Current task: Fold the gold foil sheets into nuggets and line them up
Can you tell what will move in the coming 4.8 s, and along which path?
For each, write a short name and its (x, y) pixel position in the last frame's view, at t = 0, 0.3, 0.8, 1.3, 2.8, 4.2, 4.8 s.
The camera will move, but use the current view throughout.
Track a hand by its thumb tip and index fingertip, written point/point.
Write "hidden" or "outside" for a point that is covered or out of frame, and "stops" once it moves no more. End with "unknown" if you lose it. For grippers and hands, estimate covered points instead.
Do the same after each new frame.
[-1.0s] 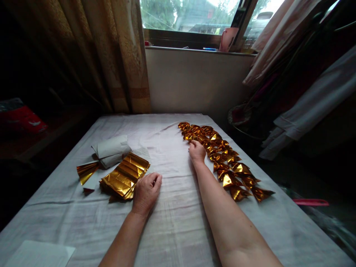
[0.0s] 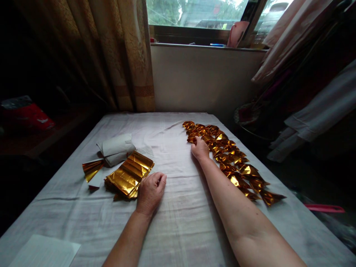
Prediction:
gold foil sheet with white back: (130, 174) (130, 174) (130, 174) (130, 174) (135, 165) (138, 161) (171, 178)
left hand: (164, 176)/(164, 182) (165, 176)/(164, 182) (165, 176)/(164, 182) (165, 176)/(165, 182) (145, 174)/(144, 176) (143, 167)/(143, 170) (157, 172)/(157, 168)
right hand: (194, 144)/(194, 137) (194, 144)/(195, 137) (194, 145)/(195, 137) (186, 155)/(183, 153) (184, 173)/(179, 171) (184, 170)/(180, 167) (185, 166)/(185, 157)

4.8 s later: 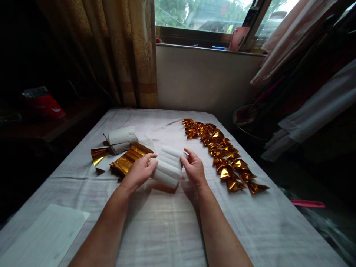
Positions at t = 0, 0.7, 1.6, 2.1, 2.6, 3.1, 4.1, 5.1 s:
gold foil sheet with white back: (168, 166) (172, 170) (167, 164) (168, 164) (170, 164) (169, 164) (170, 164) (173, 180)
left hand: (157, 160)/(156, 157) (155, 176)/(163, 171) (157, 162)/(157, 163) (159, 166)/(157, 156) (167, 169)/(167, 171) (166, 170)/(166, 171) (169, 170)/(166, 171) (165, 199)/(168, 183)
right hand: (181, 157)/(182, 149) (185, 160)/(186, 153) (178, 163)/(175, 161) (180, 164)/(180, 156) (181, 165)/(180, 156) (171, 170)/(177, 155) (181, 171)/(185, 156) (172, 197)/(170, 179)

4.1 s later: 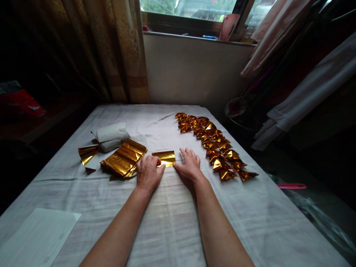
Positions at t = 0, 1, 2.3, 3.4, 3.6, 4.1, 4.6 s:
gold foil sheet with white back: (164, 159) (167, 174) (167, 178) (166, 166) stops
left hand: (163, 164)/(160, 165) (160, 192)/(162, 177) (161, 200)/(162, 185) (161, 176)/(163, 171) stops
right hand: (175, 164)/(179, 149) (166, 190)/(165, 173) (171, 197)/(174, 179) (170, 180)/(168, 169) (175, 176)/(173, 169) (173, 175)/(168, 172) (174, 171)/(171, 170)

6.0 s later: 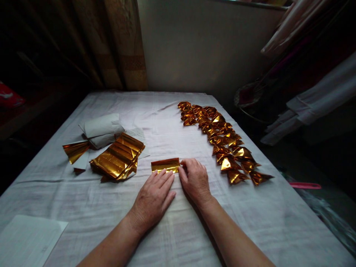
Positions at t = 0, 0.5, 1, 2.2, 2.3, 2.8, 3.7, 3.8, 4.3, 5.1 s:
left hand: (174, 192)/(175, 176) (166, 190)/(168, 177) (161, 184)/(163, 178) (161, 182)/(164, 176) (161, 182)/(164, 176) (161, 183)/(163, 176) (166, 187)/(168, 170) (167, 187)/(166, 170) (156, 175)/(158, 176) (157, 174)/(158, 173)
right hand: (180, 167)/(180, 165) (179, 167)/(178, 169) (168, 178)/(164, 173) (179, 170)/(178, 159) (179, 171)/(177, 160) (182, 170)/(180, 166) (171, 176)/(170, 163) (172, 177)/(169, 164) (175, 173)/(174, 158) (184, 168)/(182, 163)

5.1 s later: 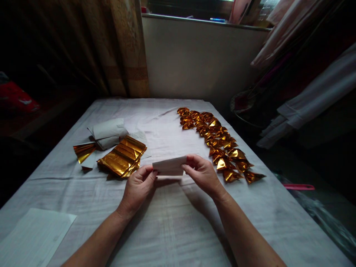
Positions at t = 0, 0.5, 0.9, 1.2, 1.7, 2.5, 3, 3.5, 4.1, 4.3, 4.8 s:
left hand: (159, 170)/(159, 170) (158, 178)/(163, 177) (162, 182)/(164, 180) (162, 182)/(162, 181) (158, 177)/(157, 177) (172, 191)/(172, 175) (166, 189)/(167, 177) (164, 191)/(162, 179) (162, 189)/(162, 181) (161, 183)/(161, 180) (157, 178)/(158, 171)
right hand: (182, 166)/(181, 161) (182, 173)/(177, 172) (179, 177)/(175, 177) (177, 178)/(174, 180) (176, 170)/(177, 173) (174, 170)/(175, 161) (179, 168)/(175, 162) (178, 168)/(176, 162) (180, 167)/(177, 161) (180, 166)/(177, 161) (186, 164)/(180, 171)

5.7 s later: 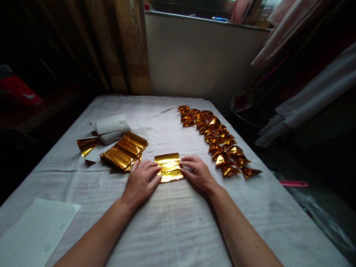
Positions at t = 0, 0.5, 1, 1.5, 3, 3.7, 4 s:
left hand: (160, 174)/(161, 169) (160, 176)/(162, 170) (157, 171)/(160, 168) (154, 166)/(154, 158) (165, 182)/(169, 173) (165, 181)/(167, 173) (164, 178)/(167, 172)
right hand: (182, 169)/(178, 165) (182, 166)/(177, 166) (181, 170)/(178, 168) (184, 161)/(181, 165) (179, 177)/(174, 164) (179, 181)/(174, 169) (177, 173)/(174, 168)

